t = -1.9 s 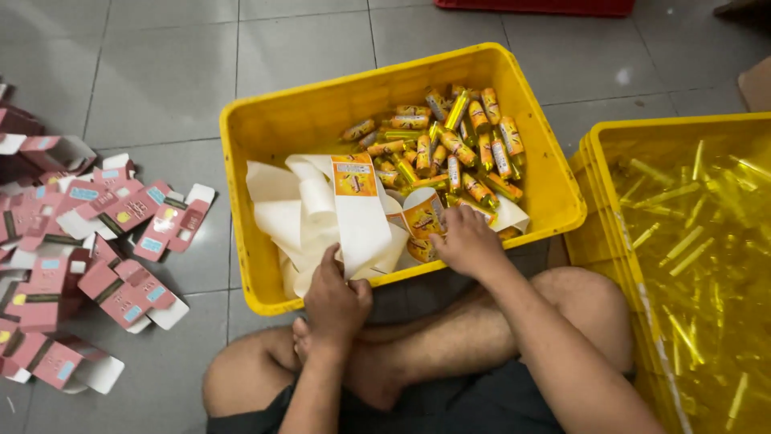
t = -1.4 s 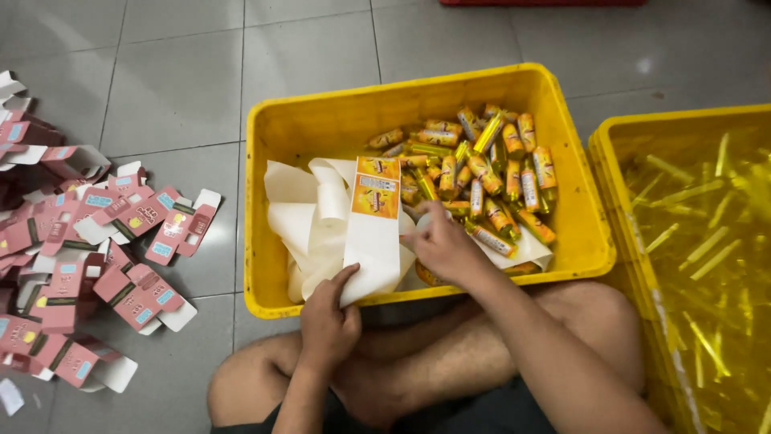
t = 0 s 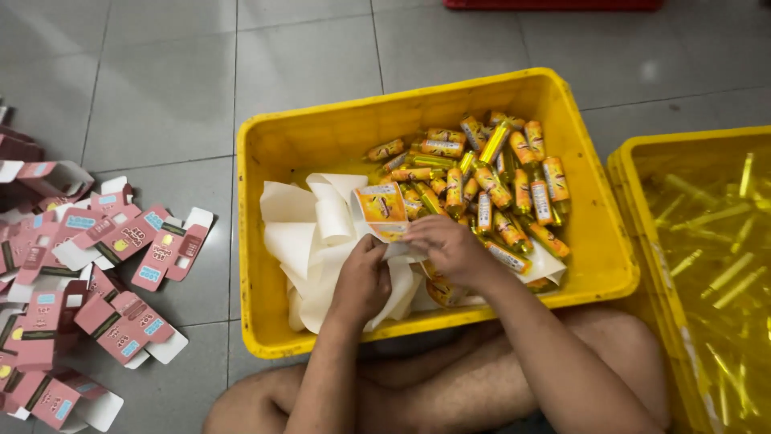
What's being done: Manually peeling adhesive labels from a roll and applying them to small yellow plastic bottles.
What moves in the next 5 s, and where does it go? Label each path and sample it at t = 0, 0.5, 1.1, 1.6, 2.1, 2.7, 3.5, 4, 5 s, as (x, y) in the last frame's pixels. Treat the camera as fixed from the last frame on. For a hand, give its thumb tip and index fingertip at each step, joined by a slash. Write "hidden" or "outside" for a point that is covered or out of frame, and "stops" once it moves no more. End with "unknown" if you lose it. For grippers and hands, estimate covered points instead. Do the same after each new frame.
label roll with white backing strip: (383, 245) (342, 181) stops
orange adhesive label: (382, 207) (565, 309) (751, 413) outside (760, 357) (438, 212) (407, 237) stops
small yellow plastic bottle: hidden hidden hidden hidden (537, 262) (347, 204) (355, 219) (357, 220) (361, 222)
left hand: (382, 260)/(397, 255) (509, 344)/(469, 275) outside (682, 291)/(688, 261) (538, 284)/(524, 238) (354, 229)/(317, 182) (351, 233)/(349, 206) (351, 231)/(356, 204) (353, 234)/(360, 208)
right hand: (420, 241)/(406, 235) (560, 318)/(558, 302) (736, 432)/(730, 417) outside (760, 382)/(766, 362) (447, 236)/(446, 198) (411, 232)/(410, 227) stops

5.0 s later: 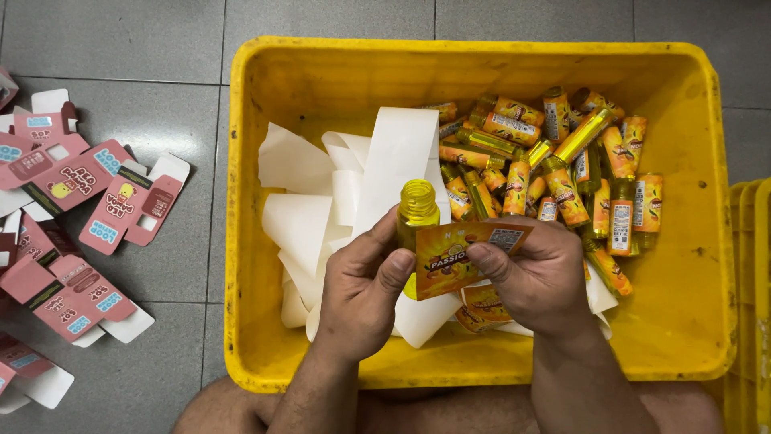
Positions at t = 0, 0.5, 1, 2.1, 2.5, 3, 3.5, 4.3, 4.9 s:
orange adhesive label: (465, 256) (463, 256) (449, 258) (443, 270) (451, 274) (454, 279) (447, 291) (418, 252) (515, 280)
small yellow plastic bottle: (418, 235) (419, 239) (413, 248) (418, 266) (423, 273) (434, 275) (432, 285) (406, 246) (501, 276)
left hand: (409, 260)/(415, 206) (410, 265)/(420, 210) (446, 312)/(429, 214) (408, 299)/(445, 261) (450, 315)/(458, 249) (452, 322)/(452, 256) (450, 317)/(445, 250) (414, 263)/(398, 203) (557, 303)/(532, 296)
right hand: (475, 254)/(471, 241) (472, 256)/(469, 239) (484, 242)/(464, 251) (477, 243)/(462, 262) (474, 250)/(458, 264) (468, 255)/(454, 257) (458, 263)/(449, 262) (454, 253)/(438, 227) (590, 317)/(579, 291)

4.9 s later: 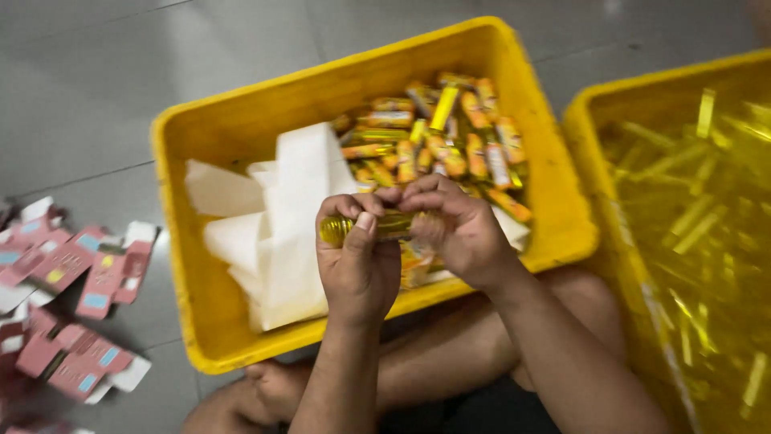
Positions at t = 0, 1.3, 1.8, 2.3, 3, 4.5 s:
label roll with white backing strip: (307, 193) (361, 230) (384, 254) (383, 241) (374, 200) (337, 196)
orange adhesive label: (388, 225) (495, 214) stops
small yellow plastic bottle: (376, 225) (494, 213) stops
orange adhesive label: hidden (399, 244) (402, 263) (353, 275) (367, 239) (334, 225)
left hand: (367, 216)/(355, 218) (358, 265)/(344, 230) (352, 271)/(351, 251) (311, 298)/(309, 281) (352, 281)/(333, 244) (331, 276)/(309, 233)
right hand: (410, 224)/(399, 209) (421, 264)/(414, 220) (447, 228)/(442, 233) (458, 200)/(451, 180) (403, 188)/(428, 154) (347, 263)/(331, 251)

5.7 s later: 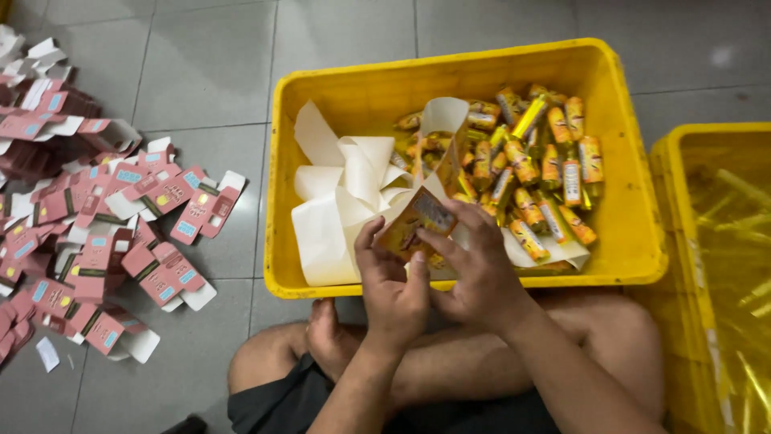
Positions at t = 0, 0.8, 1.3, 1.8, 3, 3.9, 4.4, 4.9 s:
orange adhesive label: (416, 224) outside outside outside (477, 202) (456, 212) (472, 226) (473, 210)
small yellow plastic bottle: hidden hidden hidden (544, 241) (408, 245) (416, 243) (370, 233) (395, 220)
left hand: (428, 259)/(385, 219) (761, 394)/outside (753, 348)/(742, 342) (543, 275)/(542, 225) (409, 251)/(381, 228) (432, 261)/(429, 234) (385, 229)/(375, 208) (406, 241)/(391, 207)
right hand: (420, 267)/(429, 227) outside outside outside (479, 206)/(483, 203) (454, 223)/(463, 211) (475, 224)/(482, 219) (474, 219)/(467, 201)

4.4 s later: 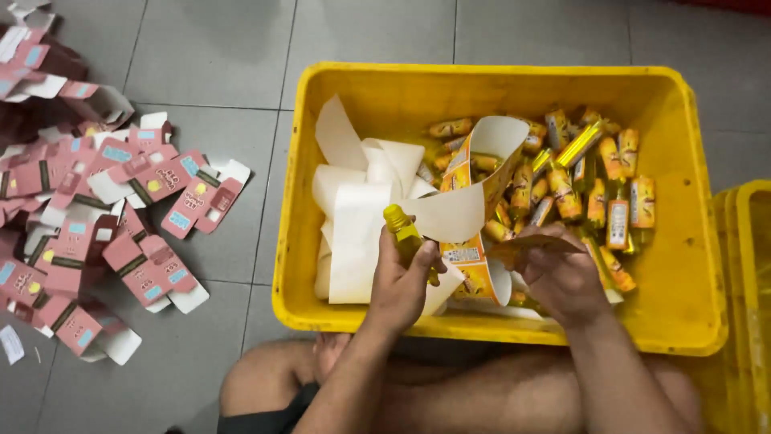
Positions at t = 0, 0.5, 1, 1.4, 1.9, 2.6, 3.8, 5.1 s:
orange adhesive label: (530, 248) (528, 229) (526, 234) (525, 244) (514, 251) (499, 252) (495, 254) (482, 254)
small yellow plastic bottle: (410, 242) (439, 230) (436, 224) (446, 231) (455, 228) (459, 237) (461, 241) (457, 245)
left hand: (430, 240)/(417, 214) (452, 257)/(434, 213) (436, 253)/(427, 213) (445, 249)/(433, 207) (451, 241)/(451, 204) (452, 242)/(455, 208) (451, 248)/(455, 213) (473, 284)/(471, 229)
right hand: (533, 247)/(543, 244) (529, 239)/(523, 218) (528, 239)/(525, 220) (510, 250)/(515, 241) (509, 247)/(514, 244) (493, 247)/(499, 246) (488, 247)/(492, 247) (508, 229)/(503, 254)

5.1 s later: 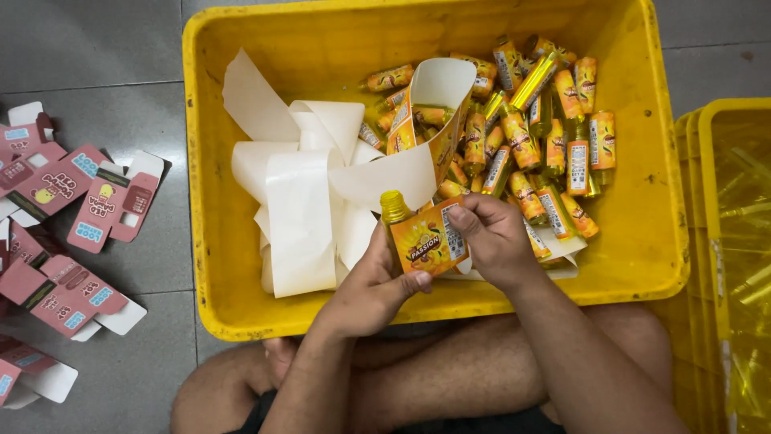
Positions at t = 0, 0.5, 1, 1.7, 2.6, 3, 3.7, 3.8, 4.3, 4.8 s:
orange adhesive label: (430, 239) (426, 253) (433, 243) (440, 242) (447, 228) (434, 236) (432, 244) (433, 244) (432, 243) (415, 250)
small yellow plastic bottle: (402, 231) (400, 246) (408, 240) (417, 239) (433, 225) (421, 228) (424, 236) (425, 236) (424, 237) (405, 243)
left hand: (424, 273)/(417, 211) (362, 230)/(425, 241) (393, 231)/(433, 228) (414, 251)/(429, 223) (412, 244)/(406, 215) (420, 247)/(422, 216) (419, 254)/(430, 225) (421, 254)/(430, 222) (417, 252)/(431, 225) (413, 253)/(423, 227)
right hand: (455, 207)/(453, 236) (444, 217)/(445, 247) (452, 211)/(448, 237) (460, 206)/(457, 233) (470, 197)/(462, 220) (456, 207)/(451, 224) (449, 207)/(447, 235) (447, 207)/(447, 235) (439, 216)/(436, 232) (414, 249)/(418, 225)

